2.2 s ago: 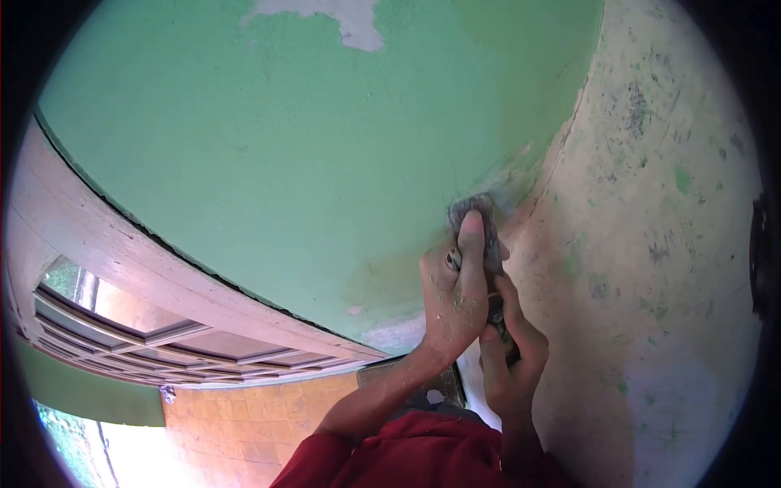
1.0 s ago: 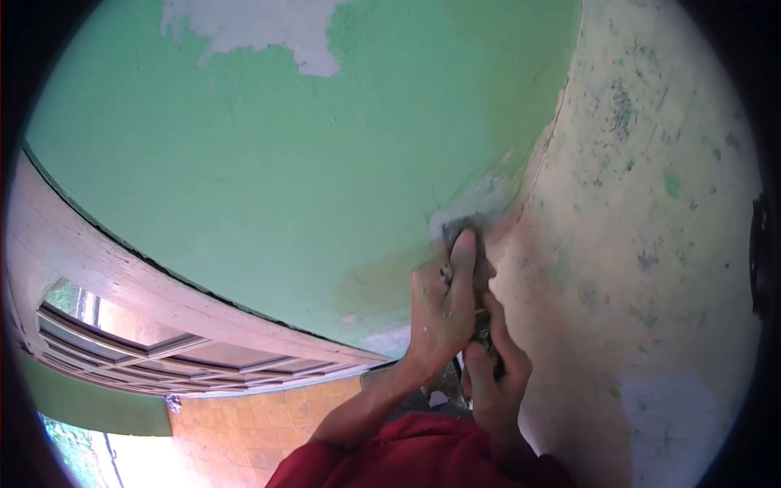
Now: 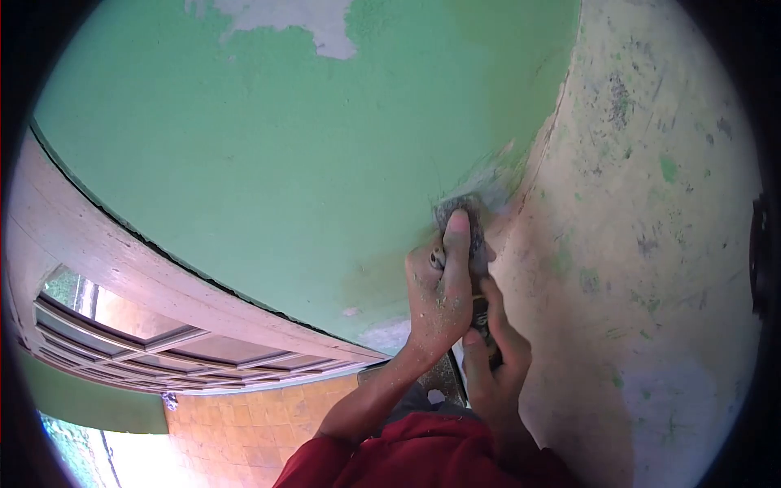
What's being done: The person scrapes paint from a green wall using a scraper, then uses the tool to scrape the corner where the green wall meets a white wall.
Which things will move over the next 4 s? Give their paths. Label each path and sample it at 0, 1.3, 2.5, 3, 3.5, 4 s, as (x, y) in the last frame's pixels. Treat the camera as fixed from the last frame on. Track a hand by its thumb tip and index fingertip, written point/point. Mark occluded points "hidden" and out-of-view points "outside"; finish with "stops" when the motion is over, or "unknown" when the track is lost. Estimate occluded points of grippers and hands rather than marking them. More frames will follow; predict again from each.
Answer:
metal paint scraper with black and yellow handle: (476, 271) (491, 271) (472, 280) (449, 299) (436, 303) (442, 297)
left hand: (454, 216)/(481, 263) (485, 191)/(500, 225) (470, 210)/(484, 257) (458, 241)/(475, 272) (449, 237)/(463, 255) (455, 232)/(466, 258)
right hand: (471, 338)/(481, 285) (484, 325)/(494, 273) (454, 346)/(471, 291) (434, 348)/(460, 292) (416, 348)/(450, 289) (422, 341)/(447, 284)

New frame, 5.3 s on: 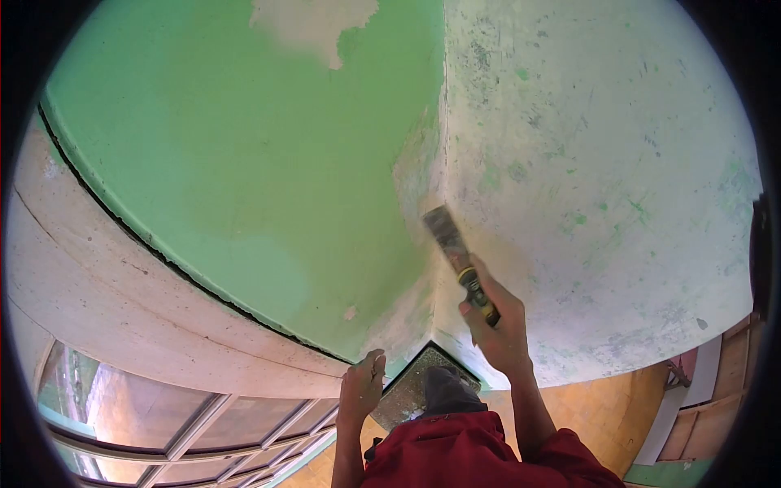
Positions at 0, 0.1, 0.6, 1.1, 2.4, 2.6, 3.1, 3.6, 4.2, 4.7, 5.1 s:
metal paint scraper with black and yellow handle: (460, 262) (471, 242) (454, 182) (454, 189) (440, 198) (453, 301) (456, 274) (439, 276) stops
left hand: (382, 360)/(382, 356) (379, 355)/(381, 344) (342, 316)/(354, 312) (338, 301)/(357, 308) (361, 279)/(367, 288) (362, 281)/(368, 288) (428, 271)/(440, 280) (432, 262)/(443, 269) (424, 253)/(429, 273) stops
right hand: (464, 314)/(467, 260) (469, 295)/(475, 246) (463, 226)/(460, 177) (474, 229)/(462, 180) (452, 236)/(449, 195) (473, 318)/(455, 297) (471, 307)/(470, 265) (446, 297)/(444, 267) (445, 288)/(443, 257) (448, 288)/(444, 259) (448, 294)/(443, 267)

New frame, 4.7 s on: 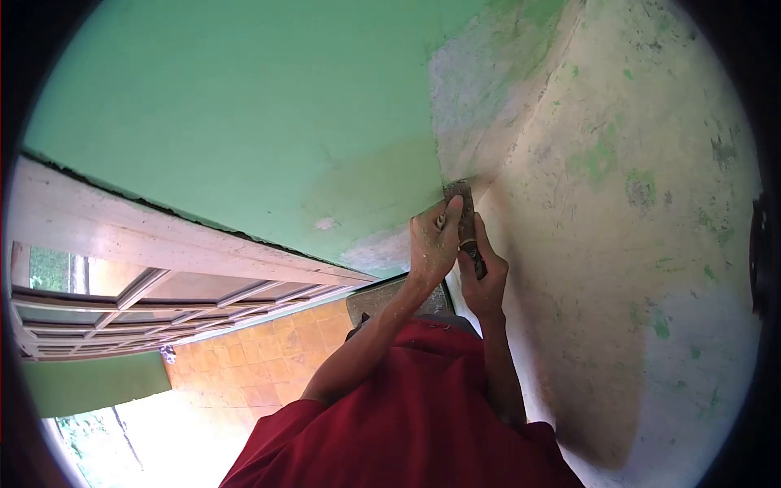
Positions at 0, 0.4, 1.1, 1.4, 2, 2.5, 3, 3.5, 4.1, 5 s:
left hand: (459, 198)/(450, 224) (461, 200)/(457, 223) (456, 181)/(449, 212) (457, 183)/(453, 218) (454, 184)/(452, 219) (455, 187)/(451, 220) (455, 188)/(449, 224) (453, 192)/(449, 227) (459, 183)/(450, 222) (460, 183)/(457, 215)
right hand: (463, 250)/(479, 212) (462, 255)/(474, 219) (462, 249)/(475, 205) (465, 249)/(477, 206) (462, 251)/(474, 209) (462, 256)/(473, 212) (463, 257)/(478, 212) (460, 256)/(475, 216) (470, 269)/(480, 222) (472, 256)/(481, 215)

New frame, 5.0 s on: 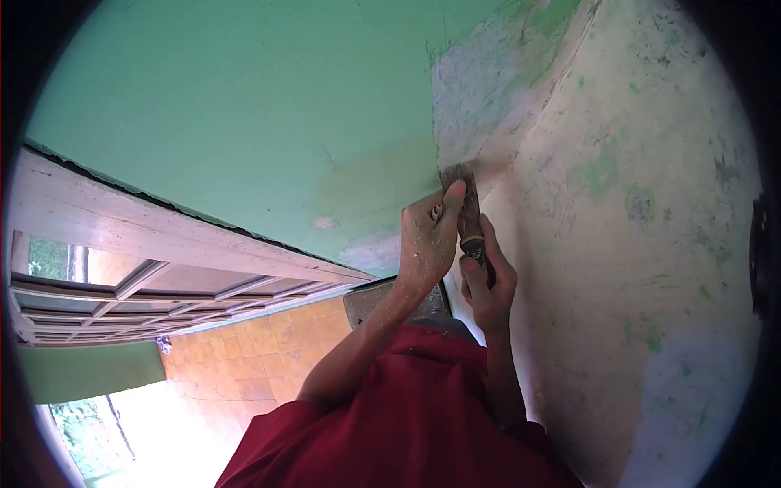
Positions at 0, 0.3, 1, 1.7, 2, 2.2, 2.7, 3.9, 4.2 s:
left hand: (460, 187)/(456, 220) (457, 187)/(451, 221) (457, 185)/(450, 221) (458, 191)/(450, 224) (458, 181)/(457, 217) (455, 183)/(449, 219) (460, 165)/(456, 206) (463, 168)/(453, 207) (460, 158)/(454, 203)
right hand: (469, 260)/(480, 220) (467, 263)/(478, 220) (464, 263)/(476, 220) (461, 263)/(477, 224) (462, 264)/(479, 223) (457, 266)/(471, 227) (462, 249)/(483, 205) (461, 258)/(476, 210) (461, 260)/(476, 212)

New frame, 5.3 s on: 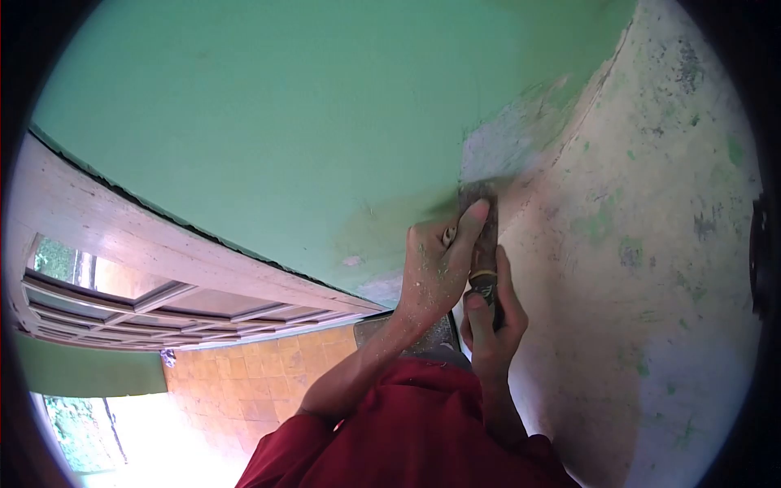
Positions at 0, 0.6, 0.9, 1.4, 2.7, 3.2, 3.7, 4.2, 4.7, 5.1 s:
metal paint scraper with black and yellow handle: (483, 255) (481, 257) (485, 254) (485, 254) (490, 246) (489, 247) (491, 244) (486, 248) (469, 361) (444, 370)
left hand: (478, 206)/(472, 250) (478, 209)/(469, 245) (480, 203)/(473, 239) (479, 204)/(469, 249) (487, 181)/(484, 238) (482, 180)/(482, 239) (482, 180)/(482, 234) (485, 177)/(480, 235) (369, 333)/(364, 334) (364, 338)/(358, 337)
right hand: (475, 300)/(491, 257) (476, 294)/(493, 252) (478, 290)/(495, 245) (484, 295)/(496, 250) (489, 290)/(504, 238) (488, 292)/(501, 242) (488, 292)/(505, 238) (481, 297)/(500, 238) (475, 377)/(478, 359) (444, 384)/(449, 366)

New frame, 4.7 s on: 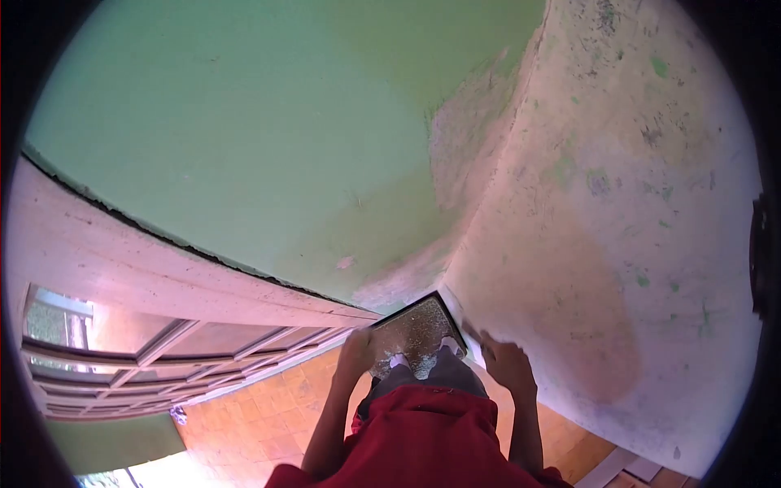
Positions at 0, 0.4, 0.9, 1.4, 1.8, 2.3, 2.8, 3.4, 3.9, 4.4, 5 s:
metal paint scraper with black and yellow handle: (477, 338) (455, 352) (422, 339) (399, 338) (351, 338) (325, 315) (315, 290) (310, 297) (336, 306) (371, 289) (363, 292)
left hand: (374, 336)/(369, 339) (370, 343)/(363, 343) (424, 371)/(430, 373) (382, 332)/(396, 325) (323, 315)/(350, 305) (294, 286)/(332, 287) (267, 257)/(315, 284) (268, 256)/(320, 284) (300, 275)/(344, 290) (350, 252)/(383, 283) (350, 247)/(371, 290)
right hand: (487, 351)/(485, 334) (459, 365)/(459, 347) (430, 354)/(430, 325) (409, 364)/(408, 323) (358, 370)/(370, 326) (334, 350)/(350, 304) (328, 334)/(332, 278) (330, 335)/(326, 277) (352, 346)/(364, 290) (370, 324)/(391, 276) (353, 320)/(377, 277)

